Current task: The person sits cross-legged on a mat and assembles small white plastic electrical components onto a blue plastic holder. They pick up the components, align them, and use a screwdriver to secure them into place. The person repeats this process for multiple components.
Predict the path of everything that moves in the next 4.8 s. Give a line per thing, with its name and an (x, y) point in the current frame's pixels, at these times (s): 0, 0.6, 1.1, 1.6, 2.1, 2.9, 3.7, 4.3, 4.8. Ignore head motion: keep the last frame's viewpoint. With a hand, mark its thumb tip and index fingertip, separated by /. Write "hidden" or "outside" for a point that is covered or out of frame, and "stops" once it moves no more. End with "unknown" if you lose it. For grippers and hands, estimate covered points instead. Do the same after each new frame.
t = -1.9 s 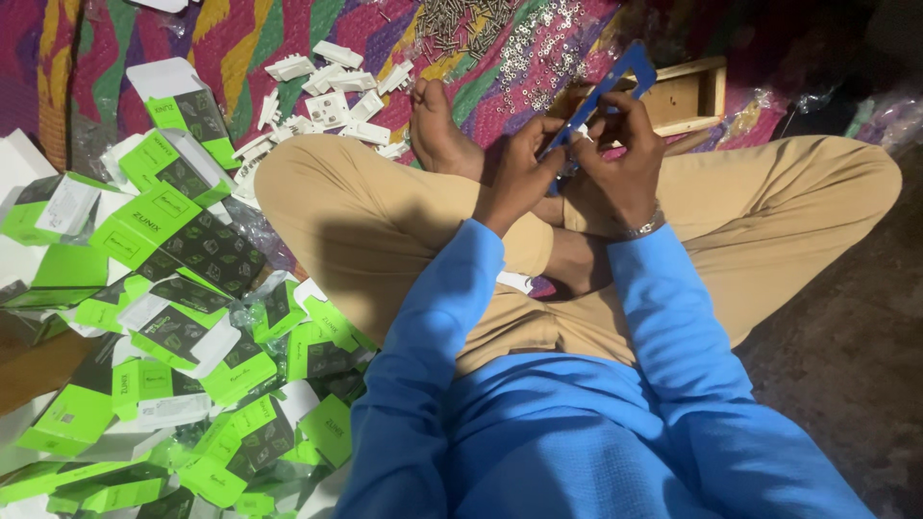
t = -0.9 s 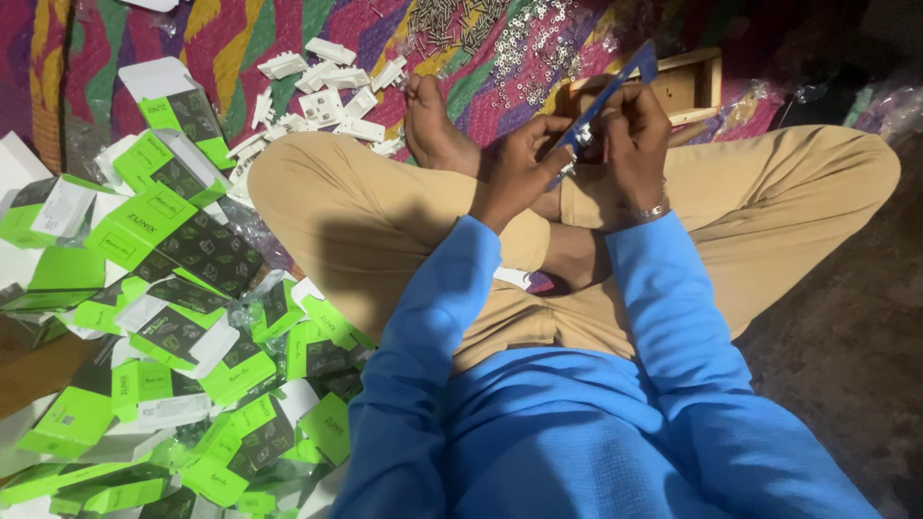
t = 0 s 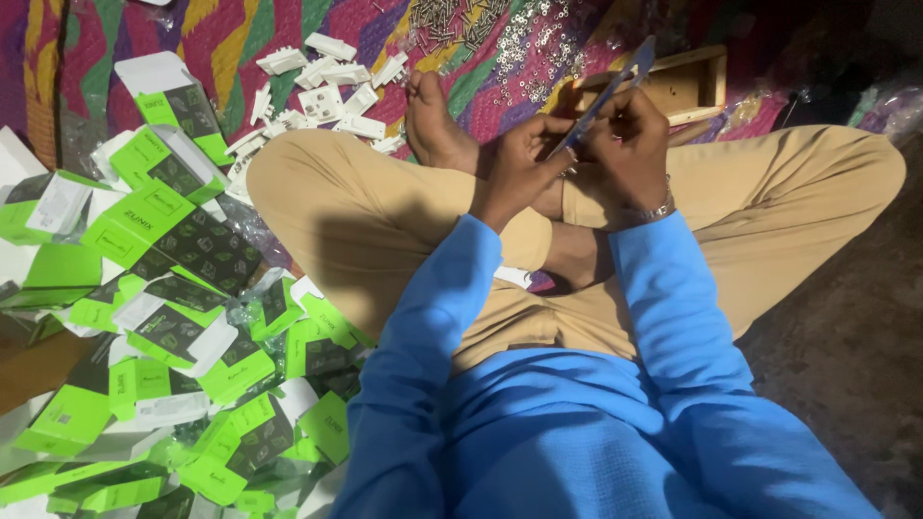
blue plastic switch plate: (600, 105) (603, 105) (594, 79) (568, 83) outside (451, 1) (562, 141) (583, 122) (570, 132)
white plastic switch: hidden hidden hidden hidden hidden (552, 27) (577, 149) (569, 141) (558, 144)
left hand: (574, 152)/(575, 124) (573, 153)/(576, 126) (574, 142)/(574, 111) (560, 129)/(556, 92) (443, 59)/outside (451, 80)/outside (543, 194)/(548, 100) (551, 190)/(551, 99) (546, 190)/(558, 117)
right hand: (600, 122)/(607, 116) (599, 120)/(607, 111) (577, 116)/(589, 91) (572, 93)/(594, 72) (448, 24)/outside (560, 24)/outside (579, 146)/(588, 119) (570, 156)/(582, 153) (570, 157)/(575, 142)

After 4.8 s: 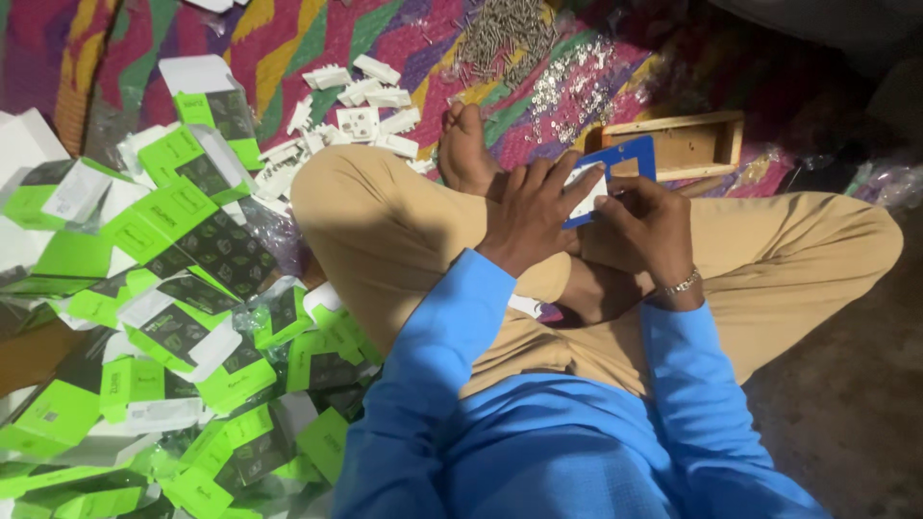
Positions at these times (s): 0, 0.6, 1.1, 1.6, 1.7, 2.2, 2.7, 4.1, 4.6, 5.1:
blue plastic switch plate: (606, 179) (605, 176) (596, 192) (598, 206) (603, 205) (628, 200) (644, 200) (647, 201) (646, 197) (641, 189)
white plastic switch: (593, 189) hidden hidden hidden hidden (615, 209) (626, 211) (622, 213) (627, 210) (614, 216)
left hand: (576, 231)/(599, 164) (587, 223)/(585, 183) (573, 214)/(577, 173) (576, 212)/(580, 189) (579, 211)/(585, 181) (608, 190)/(602, 181) (623, 240)/(621, 185) (620, 237)/(618, 190) (622, 234)/(617, 191) (614, 238)/(614, 192)
right hand: (603, 203)/(608, 188) (550, 69)/(556, 50) (505, 55)/(515, 46) (499, 66)/(503, 58) (502, 61)/(509, 54) (672, 181)/(679, 175) (648, 213)/(650, 201) (638, 215)/(641, 204) (650, 204)/(653, 195) (630, 210)/(635, 190)

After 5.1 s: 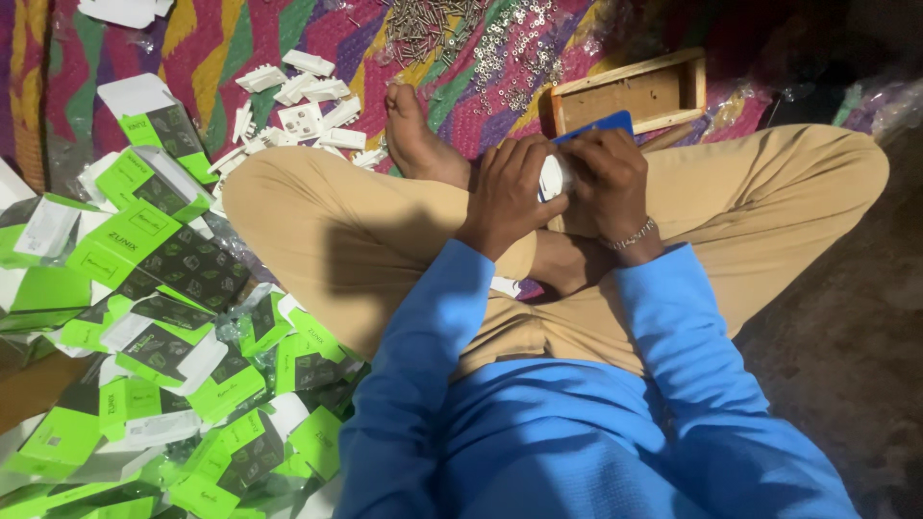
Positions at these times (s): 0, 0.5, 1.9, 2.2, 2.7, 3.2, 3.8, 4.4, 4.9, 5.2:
blue plastic switch plate: (580, 141) (575, 138) (415, 88) (426, 93) (434, 97) (434, 93) (460, 101) (489, 103) stops
white plastic switch: (557, 174) (551, 175) (411, 76) (425, 81) (432, 83) (432, 81) (463, 95) (489, 98) stops
left hand: (562, 197)/(551, 149) (558, 199)/(546, 149) (422, 115)/(420, 75) (433, 116)/(428, 72) (439, 115)/(441, 78) (440, 112)/(442, 76) (445, 140)/(488, 101) (468, 134)/(497, 107) (468, 137)/(499, 119) (469, 135)/(504, 112)
right hand: (573, 166)/(571, 144) (574, 169)/(569, 150) (511, 66)/(506, 62) (502, 66)/(498, 66) (497, 60)/(502, 58) (485, 81)/(476, 65) (518, 98)/(517, 100) stops

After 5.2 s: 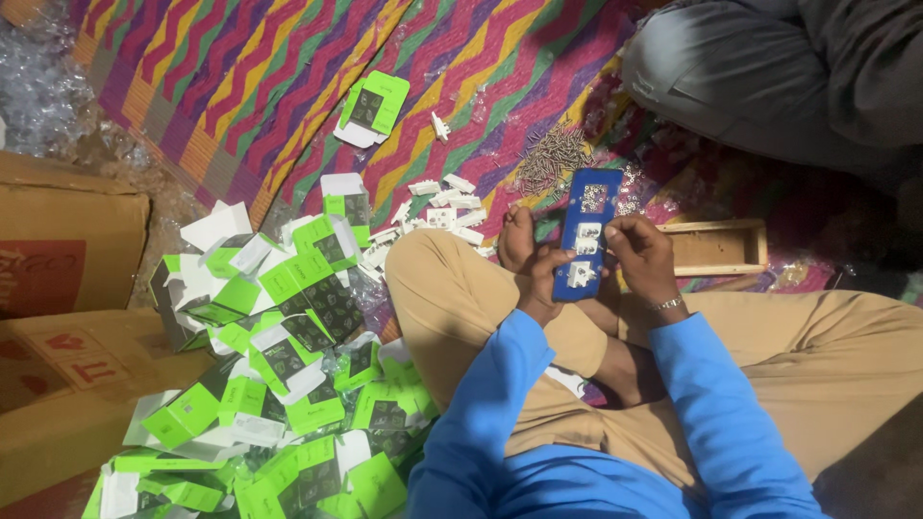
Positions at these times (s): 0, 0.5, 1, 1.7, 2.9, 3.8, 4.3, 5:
white plastic switch: (588, 231) (587, 231) (592, 229) (582, 227) (576, 219) (578, 223) (574, 219) (578, 226)
left hand: (572, 250)/(600, 240) (572, 242)/(596, 237) (575, 239)/(603, 239) (560, 229)/(574, 211) (555, 229)/(592, 219) (551, 234)/(571, 216) (559, 228)/(568, 205) (558, 234)/(595, 221)
right hand: (609, 231)/(608, 232) (604, 236)/(604, 230) (604, 230)/(615, 228) (609, 242)/(606, 221) (647, 234)/(607, 215) (616, 244)/(594, 212) (640, 246)/(613, 211) (646, 254)/(603, 222)

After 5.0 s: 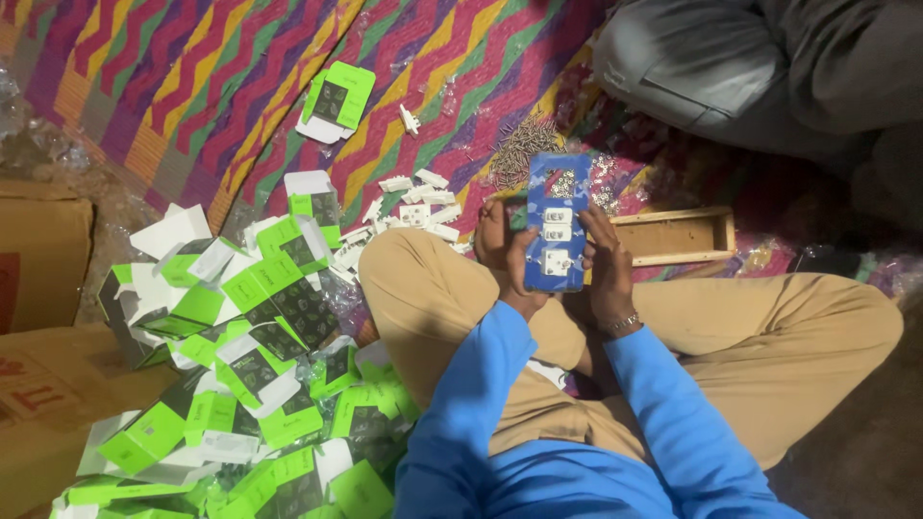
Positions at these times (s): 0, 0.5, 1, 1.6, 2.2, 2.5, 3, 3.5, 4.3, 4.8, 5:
blue plastic switch plate: (557, 222) (568, 227) (559, 227) (560, 229) (562, 229) (557, 235) (436, 160) (455, 135) (507, 161) (512, 169) (509, 169)
white plastic switch: (557, 216) (569, 223) (561, 221) (560, 225) (564, 225) (559, 231) (442, 160) (457, 149) (502, 165) (506, 175) (505, 175)
left hand: (537, 225)/(573, 211) (538, 226)/(579, 219) (539, 228)/(576, 218) (538, 231)/(570, 220) (539, 233)/(579, 231) (535, 241)/(565, 225) (451, 194)/(442, 164) (483, 168)/(443, 131) (518, 205)/(502, 157) (521, 211)/(513, 176) (523, 212)/(521, 180)
right hand: (626, 242)/(581, 211) (628, 246)/(590, 214) (622, 234)/(585, 209) (614, 252)/(583, 225) (620, 214)/(563, 207) (610, 235)/(567, 223) (574, 220)/(564, 213) (482, 167)/(479, 154) (526, 177)/(525, 169) (523, 199)/(519, 184) (524, 210)/(518, 185)

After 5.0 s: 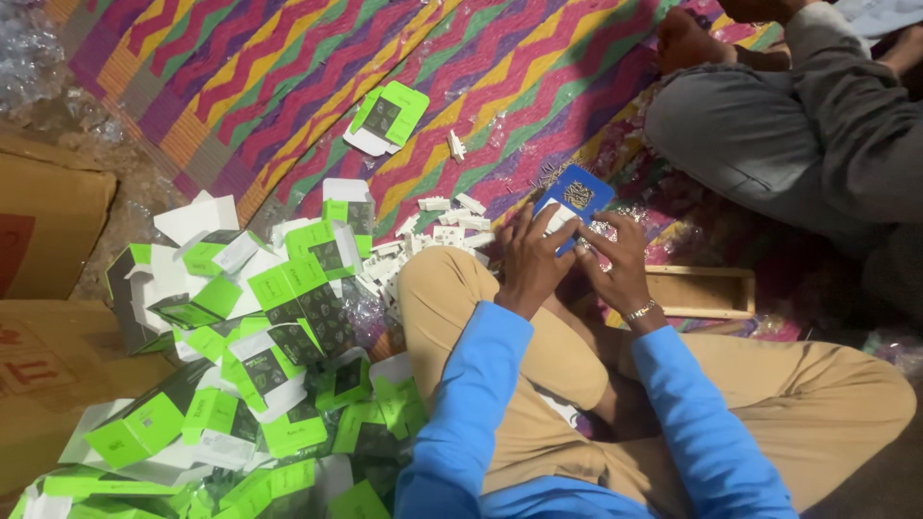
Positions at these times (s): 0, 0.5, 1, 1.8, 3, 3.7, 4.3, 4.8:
blue plastic switch plate: (568, 209) (569, 205) (570, 205) (647, 305) stops
white plastic switch: (561, 213) (565, 211) (565, 211) (654, 301) (647, 306) stops
left hand: (573, 252)/(577, 221) (579, 237)/(576, 215) (576, 238)/(578, 211) (632, 305)/(640, 294) (636, 307)/(648, 290) (635, 300)/(637, 295) (629, 302)/(637, 297) (630, 295)/(632, 295)
right hand: (579, 249)/(578, 225) (591, 247)/(589, 231) (592, 241)/(596, 236) (688, 262)/(687, 264) (692, 269)/(691, 273) stops

